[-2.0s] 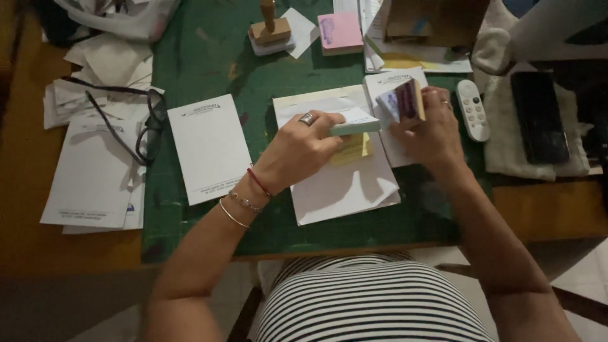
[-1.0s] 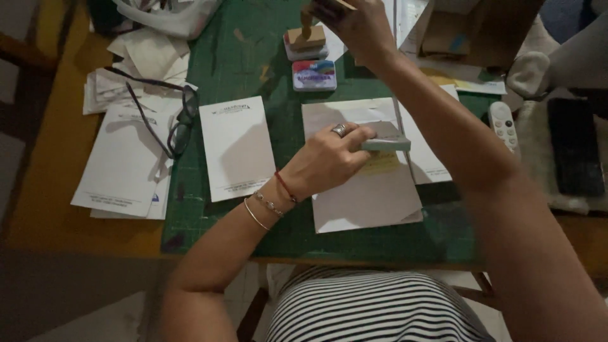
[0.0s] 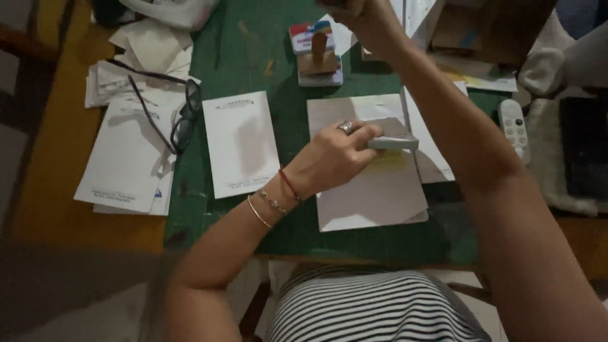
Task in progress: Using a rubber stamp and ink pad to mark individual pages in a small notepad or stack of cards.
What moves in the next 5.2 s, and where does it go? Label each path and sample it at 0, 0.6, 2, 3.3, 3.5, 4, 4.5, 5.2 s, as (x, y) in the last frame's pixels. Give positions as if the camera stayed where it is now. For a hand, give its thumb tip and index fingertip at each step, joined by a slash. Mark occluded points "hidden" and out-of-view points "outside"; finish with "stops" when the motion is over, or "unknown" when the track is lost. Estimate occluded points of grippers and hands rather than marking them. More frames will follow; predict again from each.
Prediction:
yellow and teal sticky note pad: (388, 151) (388, 149) (388, 150) (392, 150) (393, 150) (388, 148) (387, 147) (386, 138)
wooden rubber stamp with light block: (340, 5) (327, 25) (318, 21) (465, 126) (461, 132) (495, 82) (505, 81) (457, 119)
ink pad tin with red label and 'ibi' inside lid: (309, 37) (305, 39) (303, 35) (454, 106) (454, 109) (454, 108) (456, 119) (456, 119)
left hand: (378, 151)/(367, 153) (374, 152)/(370, 153) (376, 154)/(367, 154) (385, 155)/(372, 160) (385, 157)/(373, 158) (378, 160)/(364, 158) (376, 151)/(370, 150) (364, 137)/(379, 126)
right hand: (336, 11)/(332, 5) (324, 41)/(314, 19) (321, 42)/(320, 31) (466, 128)/(454, 92) (460, 129)/(453, 95) (480, 92)/(478, 78) (503, 111)/(512, 83) (467, 116)/(482, 104)

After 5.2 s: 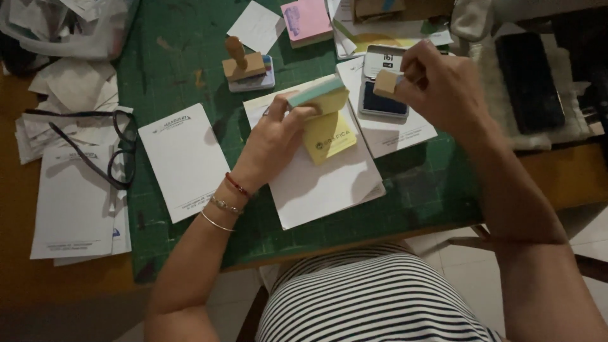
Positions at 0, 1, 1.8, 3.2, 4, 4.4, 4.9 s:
yellow and teal sticky note pad: (325, 122) (318, 126) (319, 128) (318, 122) (313, 111) (315, 112) (316, 120)
wooden rubber stamp with light block: (391, 85) (389, 85) (385, 91) (364, 127) (309, 149) (310, 151) (348, 127)
left hand: (305, 126)/(313, 112) (315, 149)/(315, 119) (301, 136)/(304, 123) (303, 128)/(314, 118) stops
right hand: (400, 80)/(410, 65) (394, 76)/(400, 68) (393, 85)/(398, 75) (374, 118)/(384, 104) (318, 145)/(322, 133) (316, 145)/(324, 138) (357, 117)/(366, 105)

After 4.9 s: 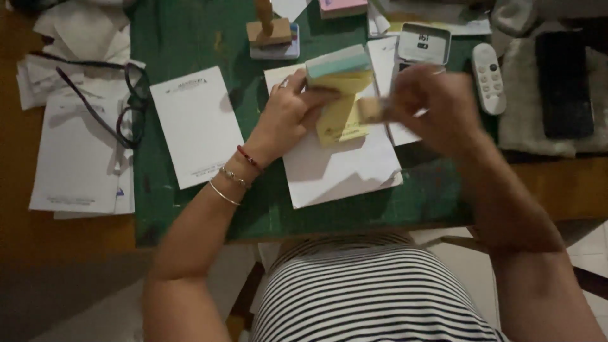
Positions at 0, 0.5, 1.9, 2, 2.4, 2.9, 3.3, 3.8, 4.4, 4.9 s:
yellow and teal sticky note pad: (340, 99) (342, 99) (344, 106) (343, 106) (342, 97) (338, 100) (337, 94) (336, 84) stops
wooden rubber stamp with light block: (374, 109) (426, 66) (415, 75) (416, 75) (415, 75) (415, 70) (396, 92) (334, 123) stops
left hand: (324, 106)/(338, 96) (327, 109)/(336, 92) (328, 100)/(327, 86) (325, 98)/(320, 80) (317, 89)/(323, 90) (324, 106)/(335, 96) (315, 106)/(337, 88) (322, 110)/(336, 89) (322, 110)/(337, 88) (318, 106)/(338, 84)
right hand: (385, 100)/(397, 88) (438, 54)/(453, 51) (423, 69)/(434, 57) (422, 69)/(434, 54) (423, 67)/(434, 57) (425, 61)/(435, 53) (408, 84)/(422, 71) (342, 124)/(345, 112) (335, 124)/(342, 112) (337, 116)/(347, 111)

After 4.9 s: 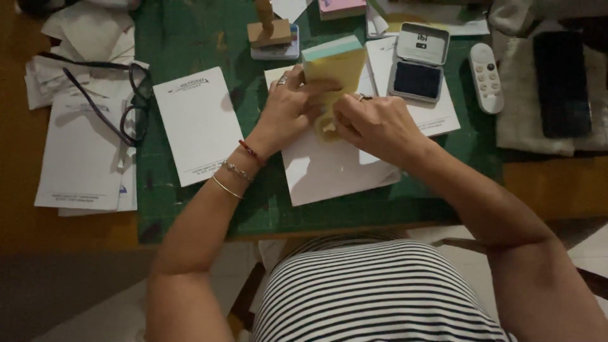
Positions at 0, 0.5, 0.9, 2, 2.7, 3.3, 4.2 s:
yellow and teal sticky note pad: (335, 82) (336, 94) stops
wooden rubber stamp with light block: (331, 125) (420, 73) (414, 72) stops
left hand: (318, 107)/(337, 85) (317, 107)/(339, 89) (318, 109)/(338, 89) (332, 140)/(330, 92) (326, 102)/(323, 96) (315, 92)/(320, 82) (322, 105)/(337, 94)
right hand: (336, 116)/(346, 111) (435, 59)/(446, 54) (421, 60)/(432, 54) (424, 59)/(434, 58) (422, 62)/(432, 60) (423, 62)/(431, 61) (421, 66)/(439, 47)

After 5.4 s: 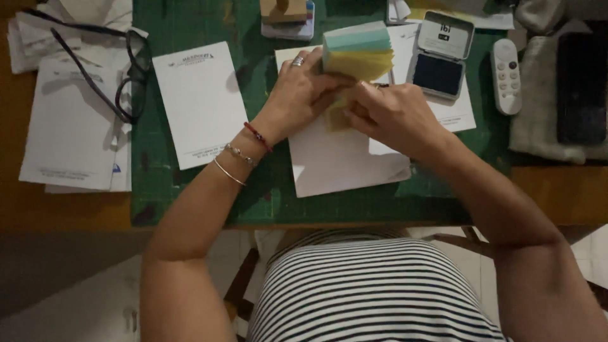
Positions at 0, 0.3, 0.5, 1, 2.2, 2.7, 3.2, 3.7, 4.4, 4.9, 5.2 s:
yellow and teal sticky note pad: (354, 71) (356, 70) (355, 72) (354, 81) (357, 80) (358, 83) (358, 83) (357, 86) stops
wooden rubber stamp with light block: (340, 117) (343, 117) (342, 115) (449, 61) (431, 65) stops
left hand: (340, 90)/(352, 82) (337, 92)/(358, 75) (326, 92)/(361, 69) (325, 88)/(359, 66) (329, 89)/(360, 65) (334, 99)/(360, 72) (351, 119)/(357, 78) (347, 126)/(354, 81) (345, 119)/(354, 81) (346, 128)/(352, 82) (346, 137)/(353, 83)
right hand: (350, 107)/(359, 97) (350, 108)/(362, 102) (352, 115)/(364, 96) (459, 45)/(482, 35) (441, 55)/(460, 39) (443, 53)/(455, 42) stops

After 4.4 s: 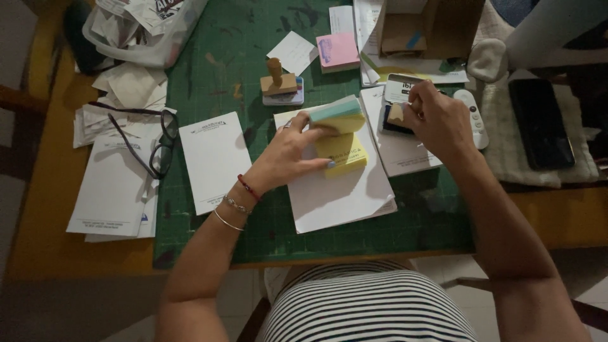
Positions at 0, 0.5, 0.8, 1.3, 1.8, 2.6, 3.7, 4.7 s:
left hand: (332, 163)/(337, 133) (334, 170)/(336, 134) (335, 178)/(336, 135) (331, 175)/(336, 136) (330, 174)/(336, 136) (323, 144)/(327, 137) (321, 133)/(323, 129) (323, 135)/(332, 130)

